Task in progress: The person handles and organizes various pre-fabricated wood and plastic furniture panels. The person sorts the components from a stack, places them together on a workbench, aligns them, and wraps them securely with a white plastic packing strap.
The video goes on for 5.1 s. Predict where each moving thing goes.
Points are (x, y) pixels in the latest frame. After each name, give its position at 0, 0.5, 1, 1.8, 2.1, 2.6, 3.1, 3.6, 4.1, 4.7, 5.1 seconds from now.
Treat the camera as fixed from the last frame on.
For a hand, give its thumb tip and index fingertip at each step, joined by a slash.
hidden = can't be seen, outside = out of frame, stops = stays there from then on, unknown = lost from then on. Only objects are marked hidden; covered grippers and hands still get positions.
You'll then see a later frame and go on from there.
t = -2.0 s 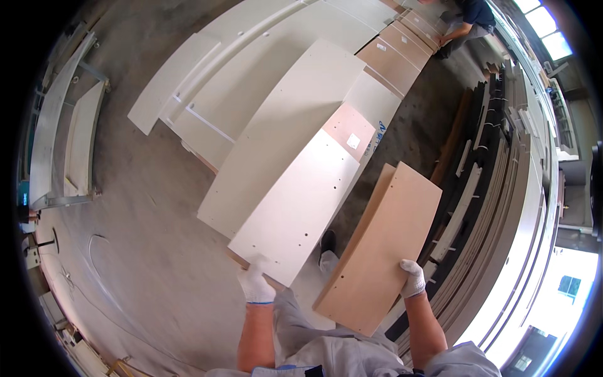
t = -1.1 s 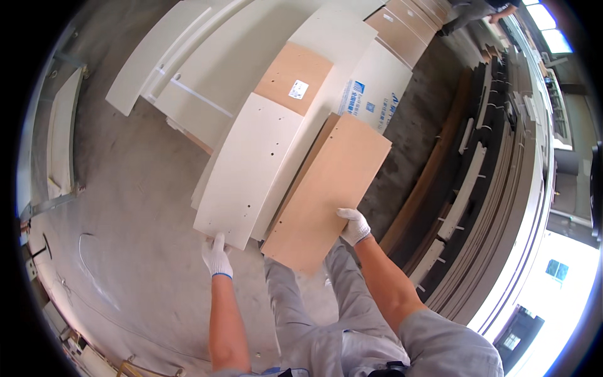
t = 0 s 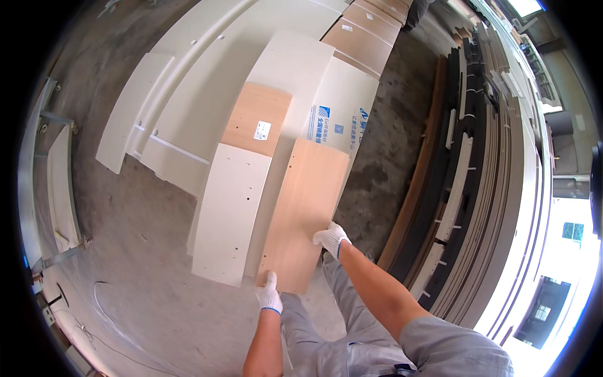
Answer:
white drilled panel stacked on labeled wood panel: (237, 184) (237, 184) (237, 184) (240, 180) (241, 187) (290, 183) (397, 271) (512, 346) (492, 341) (516, 357) hidden
bunch of long wood panels: (303, 215) (304, 216) (305, 213) (326, 229) (309, 234) (266, 236) (320, 283) (434, 351) (469, 327) hidden hidden
left hand: (271, 273)/(267, 271) (274, 273)/(270, 273) (280, 276)/(275, 273) (225, 271)/(221, 268) (225, 275)/(224, 271) (257, 298)/(269, 290) (276, 251)/(294, 248) (448, 333)/(444, 326) (478, 301)/(474, 288) (499, 358)/(509, 352) (471, 375)/(475, 369)
right hand: (314, 238)/(315, 228) (316, 238)/(316, 231) (317, 238)/(316, 228) (348, 251)/(335, 244) (332, 271)/(320, 256) (300, 267)/(292, 237) (346, 330)/(367, 288) (429, 376)/(430, 357) (462, 358)/(463, 348) outside outside

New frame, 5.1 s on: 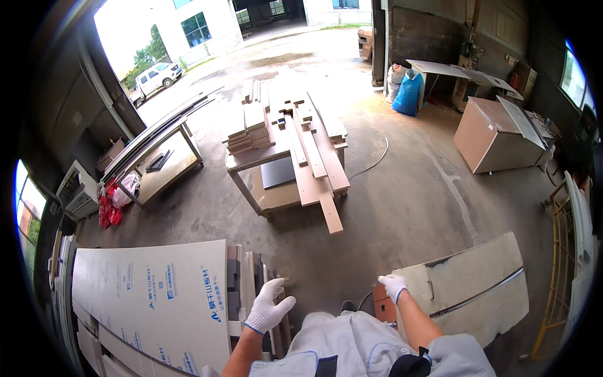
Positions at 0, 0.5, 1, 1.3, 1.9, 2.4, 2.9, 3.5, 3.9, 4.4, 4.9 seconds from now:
stack of short drilled wood panels: (238, 132) (238, 132) (238, 132) (238, 132) (238, 132) (240, 135) (237, 134) (235, 146) (238, 148) (225, 135) (230, 145)
short wood panel with label: (254, 117) (254, 117) (254, 117) (254, 117) (254, 117) (254, 117) (254, 117) (254, 117) (254, 117) (254, 117) (269, 104)
left hand: (292, 300)/(281, 281) (284, 229)/(276, 223) (279, 205)/(277, 205) (254, 183)/(254, 184) (215, 163)/(218, 165) (225, 128)/(229, 135) (242, 131)/(247, 134) (235, 140)/(240, 142) (235, 141)/(240, 142) (222, 139)/(230, 142) (223, 149)/(231, 153)
right hand: (378, 280)/(381, 280) (339, 230)/(345, 229) (334, 215)/(341, 214) (299, 190)/(307, 188) (252, 170)/(263, 170) (257, 157)/(261, 170) (254, 159)/(258, 164) (248, 170)/(250, 171) (249, 168)/(250, 167) (234, 142)/(250, 144) (258, 113)/(274, 105)

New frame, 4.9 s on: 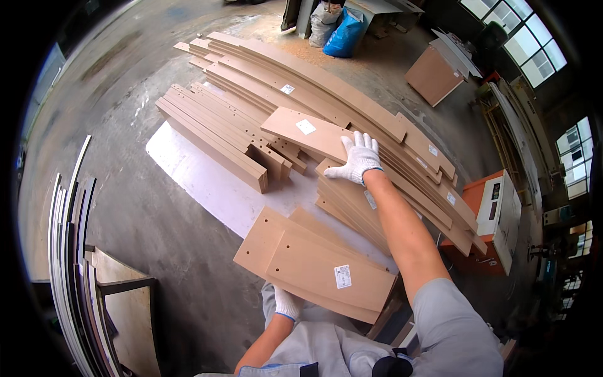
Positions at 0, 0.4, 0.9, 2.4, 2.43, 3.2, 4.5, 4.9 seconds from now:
stack of short drilled wood panels: (316, 266) (314, 269) (311, 264) (334, 246) (335, 245) (320, 236) (327, 242) (326, 238)
short wood panel with label: (316, 134) (330, 136) (352, 181) stops
left hand: (277, 272)/(293, 265) (280, 277)/(297, 270) (280, 277)/(298, 271) (295, 247)/(294, 244) (287, 239)/(287, 237) (257, 181)/(265, 182) (266, 217)/(258, 192) (300, 271)/(315, 257)
right hand: (331, 172)/(349, 138) (342, 154)/(349, 148) (339, 270)/(344, 242) (368, 257)/(378, 237) (377, 262)/(387, 244) (371, 268)/(363, 260) (355, 259)/(359, 252) (356, 267)/(363, 256)

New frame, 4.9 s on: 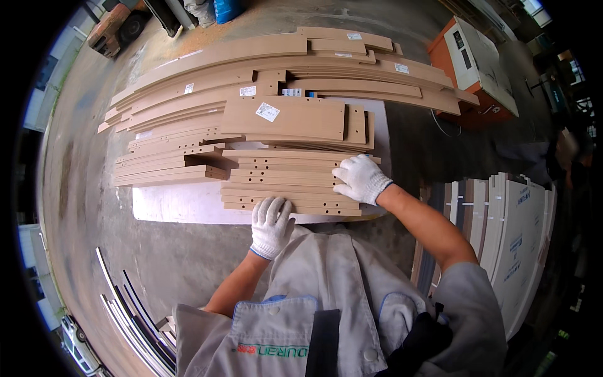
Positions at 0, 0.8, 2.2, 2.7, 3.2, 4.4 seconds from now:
stack of short drilled wood panels: (292, 181) (298, 165) (298, 165) hidden hidden hidden
small bundle of short wood panels: hidden (396, 185) (482, 201) (527, 188) (542, 192) (564, 183)
small bundle of short wood panels: hidden (291, 203) (419, 203) (479, 111) (513, 101) (552, 146)
left hand: (290, 222)/(290, 204) (282, 211)/(282, 198) (397, 217)/(397, 207) (471, 118)/(464, 106) (511, 92)/(509, 92) (555, 139)/(554, 139)
right hand: (337, 189)/(339, 175) (427, 198)/(427, 185) (486, 225)/(489, 219) (528, 207)/(525, 197) (538, 207)/(531, 212) (559, 183)/(556, 186)

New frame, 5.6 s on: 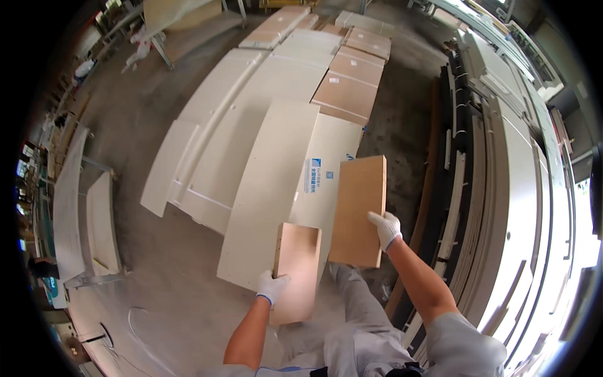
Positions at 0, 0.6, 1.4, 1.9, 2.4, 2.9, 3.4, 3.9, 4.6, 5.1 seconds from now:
small bundle of short wood panels: (358, 212) (326, 162) (329, 165) (329, 165) (325, 177) (333, 176) stops
small bundle of short wood panels: (296, 273) (314, 248) (310, 251) (312, 256) (312, 256) (307, 258) (306, 255) (310, 259) stops
large white panel: (269, 188) (269, 188) (272, 176) (280, 176) (282, 195) (272, 150) (290, 138) (271, 177) (248, 289) (248, 289)
left hand: (287, 277)/(282, 275) (300, 258)/(288, 249) (258, 190)/(240, 184) (239, 252)/(218, 251) (252, 294)/(261, 295) (248, 189)/(234, 186) (260, 179)/(244, 175) (242, 240)/(228, 234) (226, 289)/(221, 285) outside
right hand: (371, 215)/(370, 215) (345, 168)/(344, 169) (314, 252)/(334, 244) (339, 172)/(348, 149) (338, 160)/(344, 135) (326, 232)/(348, 231) (328, 225)/(347, 231) (327, 250)/(341, 252) (316, 349)/(329, 345) outside

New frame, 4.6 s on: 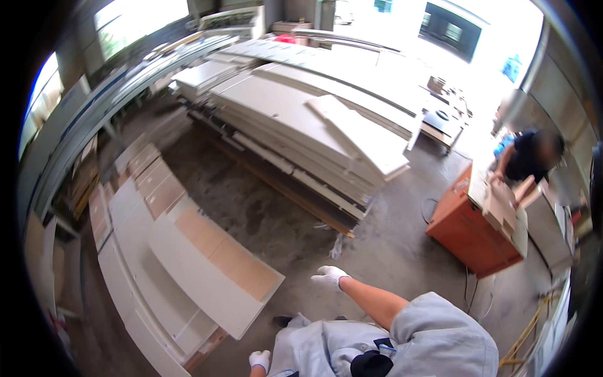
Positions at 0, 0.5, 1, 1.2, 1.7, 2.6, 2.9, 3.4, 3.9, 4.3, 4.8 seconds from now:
left hand: (267, 351)/(264, 355) (353, 281)/(353, 287) unknown
right hand: (314, 280)/(321, 272) (430, 352)/(431, 357) outside outside outside outside outside outside unknown

